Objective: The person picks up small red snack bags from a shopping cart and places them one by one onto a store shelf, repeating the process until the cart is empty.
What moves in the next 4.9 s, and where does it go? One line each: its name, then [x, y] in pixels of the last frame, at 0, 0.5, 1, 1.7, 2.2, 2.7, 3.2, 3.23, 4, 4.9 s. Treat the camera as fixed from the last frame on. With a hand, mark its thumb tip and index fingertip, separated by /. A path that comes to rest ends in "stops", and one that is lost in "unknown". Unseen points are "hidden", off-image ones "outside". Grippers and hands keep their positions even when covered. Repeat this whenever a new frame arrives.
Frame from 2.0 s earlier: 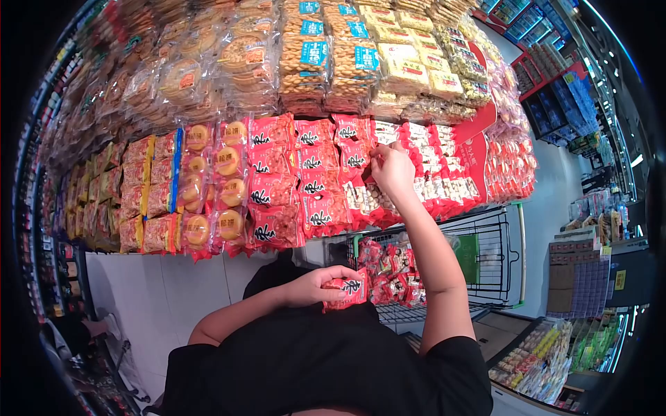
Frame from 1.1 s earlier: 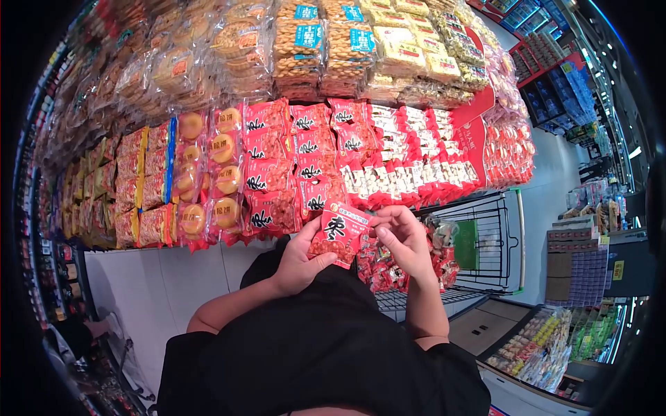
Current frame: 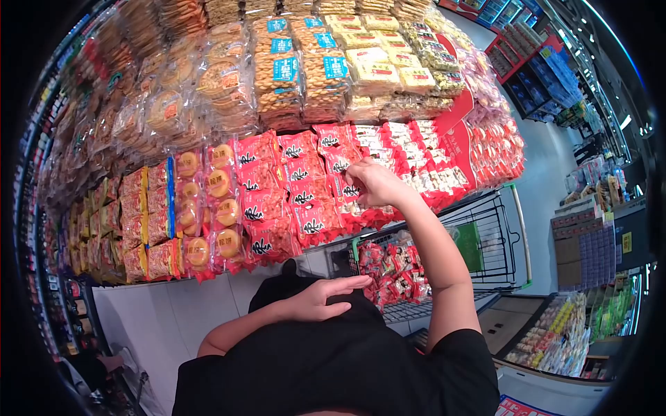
left hand: [349, 307]/[369, 276] [351, 308]/[369, 283] [351, 310]/[369, 288] [359, 313]/[375, 295] [361, 293]/[371, 279] [369, 290]/[370, 283] [370, 289]/[375, 284] [370, 289]/[375, 284] [369, 291]/[375, 285] [393, 252]/[400, 256]
right hand: [364, 199]/[358, 184] [364, 194]/[356, 182] [334, 176]/[338, 144] [351, 161]/[364, 142] [444, 259]/[442, 256] [371, 276]/[375, 273] [364, 262]/[374, 240] [364, 262]/[374, 240] [364, 263]/[367, 253] [426, 264]/[429, 252]

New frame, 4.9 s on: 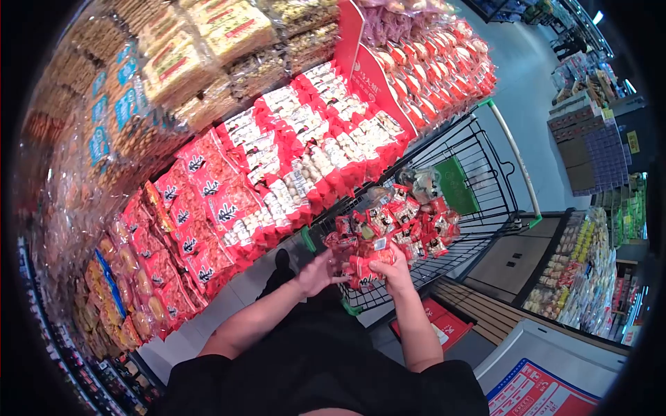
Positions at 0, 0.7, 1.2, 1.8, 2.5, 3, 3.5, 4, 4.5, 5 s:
small red snack bag: [377, 253] [236, 341] [211, 352] [204, 298] [180, 290] [222, 231] [244, 204] [247, 200] [193, 270] [193, 274]
small red snack bag: [366, 270] [268, 352] [247, 358] [243, 367] [237, 370] [243, 369] [239, 370] [240, 369] [240, 370] [248, 361]
left hand: [330, 250]/[347, 248] [248, 324]/[301, 311] [226, 319]/[271, 317] [223, 350]/[262, 330] [208, 357]/[261, 331] [219, 359]/[268, 331] [211, 359]/[265, 332] [212, 359]/[265, 332] [212, 357]/[265, 332] [228, 339]/[265, 321]
right hand: [369, 264]/[374, 241] [273, 348]/[283, 318] [236, 350]/[227, 328] [252, 284]/[253, 251] [255, 262]/[226, 248] [288, 204]/[247, 200] [267, 189]/[297, 169] [273, 193]/[291, 165] [251, 251]/[220, 237] [243, 264]/[213, 239]

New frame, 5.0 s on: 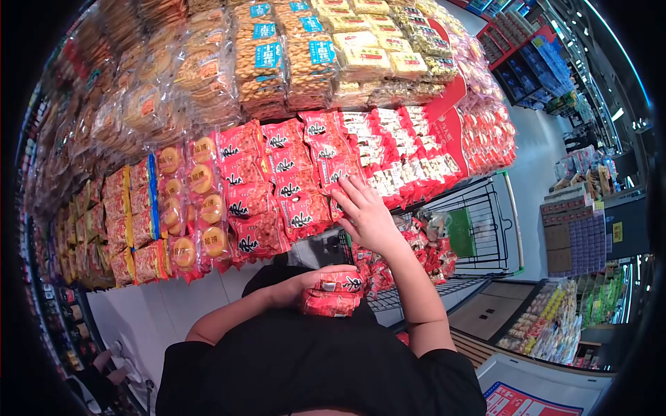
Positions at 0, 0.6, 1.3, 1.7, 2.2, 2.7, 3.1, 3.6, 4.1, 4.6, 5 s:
small red snack bag: [338, 283] [338, 283] [341, 285] [342, 285] [343, 285] [344, 283] [361, 275] [332, 308] [315, 309] [301, 154] [278, 139]
small red snack bag: hidden hidden hidden hidden [338, 303] [343, 304] [337, 296] [330, 301] [323, 305] [315, 310] [306, 307]
small red snack bag: [332, 306] [331, 306] [332, 307] [332, 308] [335, 314] [337, 316] [333, 311] [315, 314] [300, 316] [305, 321] [296, 319]
left hand: [334, 274]/[355, 271] [336, 278]/[358, 271] [340, 279]/[360, 274] [337, 274]/[357, 273] [331, 291]/[358, 283] [333, 296]/[355, 266] [333, 294]/[354, 266] [325, 303]/[349, 297] [319, 317]/[342, 301] [301, 306]/[340, 288] [287, 306]/[330, 292]
right hand: [344, 220]/[336, 189] [340, 216]/[337, 187] [339, 220]/[334, 188] [343, 227]/[341, 187] [355, 284]/[353, 270] [356, 286]/[361, 276] [358, 282]/[373, 275] [359, 297]/[322, 284] [338, 306]/[303, 287] [317, 166]/[317, 135] [290, 143]/[289, 122]

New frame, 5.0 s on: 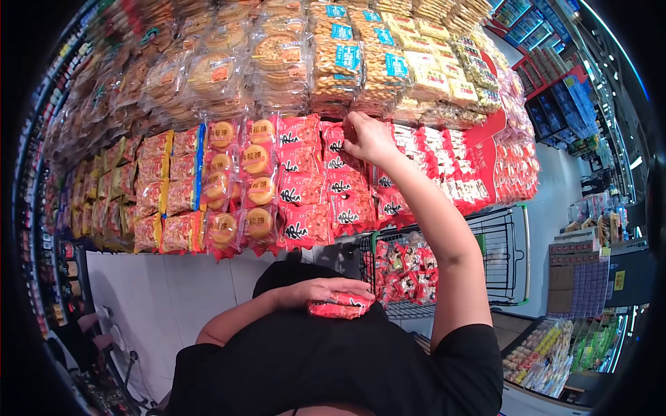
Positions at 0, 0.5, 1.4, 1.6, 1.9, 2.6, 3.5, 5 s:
small red snack bag: [349, 300] [350, 299] [353, 258] [363, 259] [373, 260] [374, 263] [361, 172] [343, 159]
small red snack bag: [336, 310] [338, 310] [355, 278] [368, 280] [382, 279] [357, 267] [360, 293] [374, 257]
left hand: [335, 295]/[370, 288] [334, 295]/[368, 290] [348, 289]/[360, 242] [361, 292]/[369, 235] [373, 294]/[381, 231] [372, 275]/[375, 232] [356, 291]/[382, 270] [357, 253]/[368, 227]
right hand: [348, 143]/[351, 123] [345, 141]/[346, 134] [381, 267]/[377, 251] [390, 255]/[385, 244] [391, 264]/[389, 250] [374, 290]/[374, 273] [371, 187]/[376, 164] [380, 269]/[374, 262]

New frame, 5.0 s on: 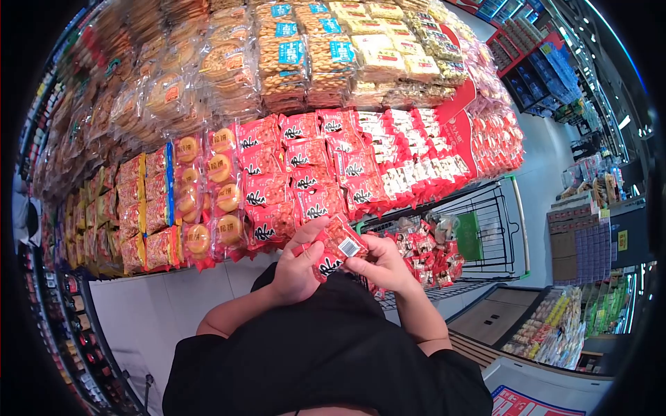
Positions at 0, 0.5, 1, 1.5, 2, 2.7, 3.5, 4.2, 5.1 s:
small red snack bag: [336, 249] [336, 243] [333, 236] [322, 224] [310, 180] stops
left hand: [321, 247]/[329, 219] [334, 253]/[335, 220] [314, 256]/[322, 253] [314, 256]/[319, 254] [318, 253]/[328, 255] [351, 280]/[362, 275] [380, 267]/[386, 258] [376, 261]/[372, 259] [376, 263]/[373, 261]
right hand: [349, 261]/[343, 255] [344, 257]/[348, 228] [356, 270]/[364, 238] [347, 245]/[354, 233] [331, 187]/[332, 175] [349, 197]/[344, 176] [380, 295]/[382, 291] [373, 284]/[391, 273] [367, 285]/[369, 284]

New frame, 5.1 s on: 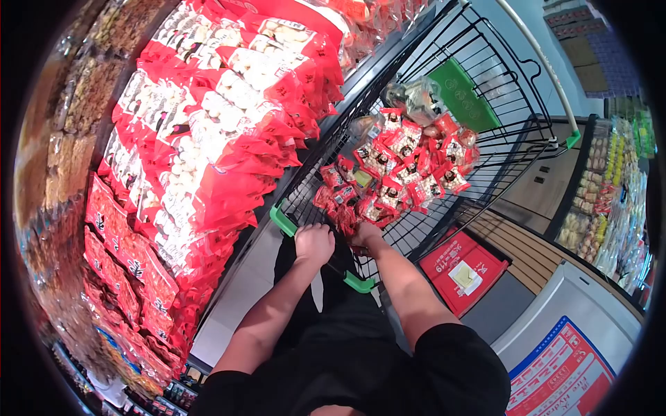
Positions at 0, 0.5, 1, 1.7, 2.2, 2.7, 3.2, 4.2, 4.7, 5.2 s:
small red snack bag: [352, 223] [364, 232] [266, 396] outside [195, 408] outside [197, 412] [145, 359] [143, 363] [139, 375]
small red snack bag: [344, 218] [348, 242] [241, 393] [202, 412] [205, 413] [212, 410] [216, 409] [217, 400] [217, 397] [218, 395]
left hand: [332, 234]/[326, 233] [335, 224]/[345, 221] [212, 354]/[268, 351] [179, 398]/[180, 381] [188, 411]/[179, 368] [188, 410]/[210, 374] [202, 403]/[199, 382] [206, 399]/[211, 378] [204, 394]/[214, 377] [201, 387]/[213, 372]
right hand: [352, 242]/[358, 233] [360, 237]/[366, 213] [274, 397]/[232, 401] [228, 414]/[163, 398] [210, 398]/[189, 365] outside [224, 409]/[215, 413] [160, 348]/[141, 348] [169, 364]/[141, 351] [170, 392]/[145, 382]

